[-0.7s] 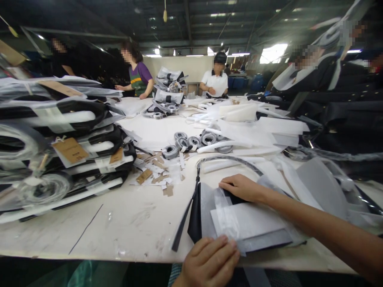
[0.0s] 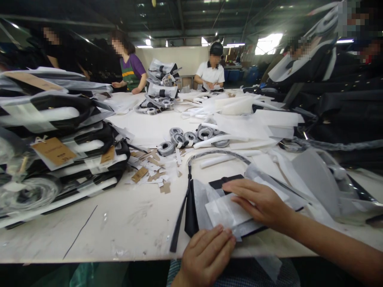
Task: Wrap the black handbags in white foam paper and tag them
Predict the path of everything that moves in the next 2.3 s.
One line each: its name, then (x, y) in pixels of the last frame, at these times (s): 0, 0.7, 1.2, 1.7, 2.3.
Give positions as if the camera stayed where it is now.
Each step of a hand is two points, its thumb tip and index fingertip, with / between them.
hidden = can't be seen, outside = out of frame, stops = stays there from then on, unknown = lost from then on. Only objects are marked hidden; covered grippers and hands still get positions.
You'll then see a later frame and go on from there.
black handbag wrapped in white foam paper: (232, 206) (242, 207) (244, 205) (246, 206) (240, 201)
narrow white foam strip: (268, 265) (269, 271) (245, 279) (251, 286) (230, 238)
right hand: (234, 198)/(223, 189) (281, 283)/(264, 258) outside outside (229, 228)/(223, 227)

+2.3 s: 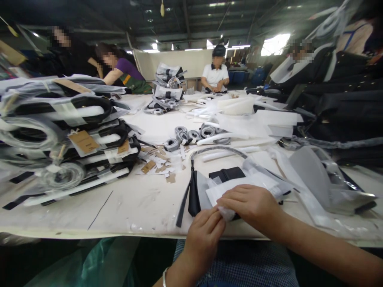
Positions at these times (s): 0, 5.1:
right hand: (225, 204)/(220, 205) (369, 243)/(358, 237)

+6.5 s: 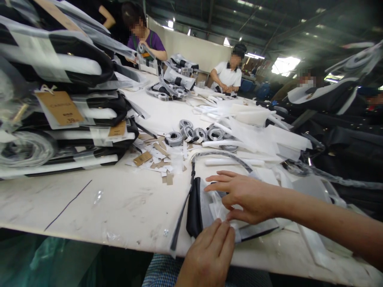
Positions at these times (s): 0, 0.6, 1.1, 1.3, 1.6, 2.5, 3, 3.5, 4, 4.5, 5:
black handbag wrapped in white foam paper: (230, 209) (230, 207) (231, 209) (230, 208) (229, 208) (230, 209) (234, 211) (236, 211) (234, 211) (234, 211) (237, 214)
left hand: (229, 249)/(234, 230) (229, 249)/(234, 231) (226, 250)/(233, 230) (226, 249)/(233, 230) (226, 250)/(233, 232) (238, 259)/(236, 238) (237, 259)/(237, 237) (233, 257)/(238, 238) (236, 255)/(237, 238) (230, 251)/(238, 236) (228, 255)/(236, 236)
right hand: (230, 216)/(233, 215) (230, 216)/(233, 211) (238, 231)/(241, 228) (232, 221)/(232, 220) (230, 218)/(230, 216) (224, 213)/(225, 204) (209, 197)/(207, 197) (222, 181)/(214, 182) (215, 202)/(217, 200) (213, 198)/(215, 198) (210, 192)/(210, 183)

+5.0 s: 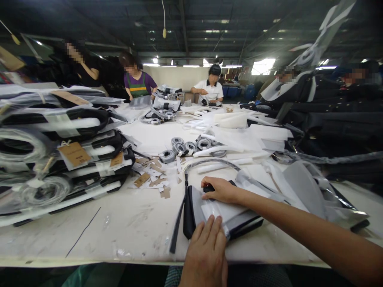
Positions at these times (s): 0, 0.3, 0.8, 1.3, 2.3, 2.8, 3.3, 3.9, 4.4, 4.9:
black handbag wrapped in white foam paper: (224, 210) (229, 214) (230, 214) (228, 211) (231, 210) (232, 211) (229, 207) (226, 207) (227, 203) (222, 204)
left hand: (220, 249)/(226, 231) (226, 248)/(226, 231) (222, 245)/(226, 230) (222, 239)/(225, 229) (223, 243)/(227, 229) (224, 245)/(228, 230) (220, 241)/(226, 226) (216, 237)/(225, 221) (214, 236)/(225, 222) (214, 234)/(224, 221)
right hand: (203, 197)/(203, 189) (207, 194)/(204, 191) (214, 216)/(204, 184) (212, 199)/(214, 202) (230, 218)/(230, 225) (218, 192)/(217, 197) (209, 185)/(209, 188) (205, 174)/(207, 170) (212, 157)/(213, 158) (272, 201)/(260, 197)

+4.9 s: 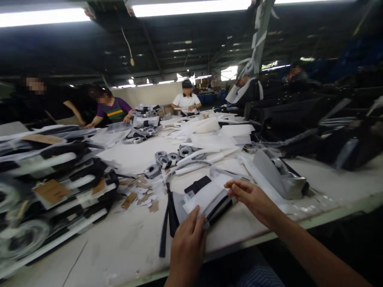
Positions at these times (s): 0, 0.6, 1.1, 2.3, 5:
right hand: (232, 186)/(227, 185) (261, 217)/(256, 218) (262, 252)/(259, 221) (194, 202)/(195, 204) (281, 159)/(284, 166)

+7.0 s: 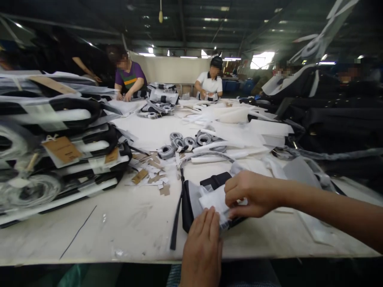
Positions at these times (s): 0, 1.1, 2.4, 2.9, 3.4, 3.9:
black handbag wrapped in white foam paper: (217, 199) (221, 200) (213, 188) (219, 203) (229, 202) (231, 195)
narrow white foam strip: (211, 204) (207, 206) hidden (213, 206) (213, 211) (221, 211)
right hand: (231, 216)/(237, 212) (208, 208)/(208, 193) (203, 194)/(197, 188) (195, 179)/(200, 186) (260, 189)/(256, 180) (272, 187)/(267, 176)

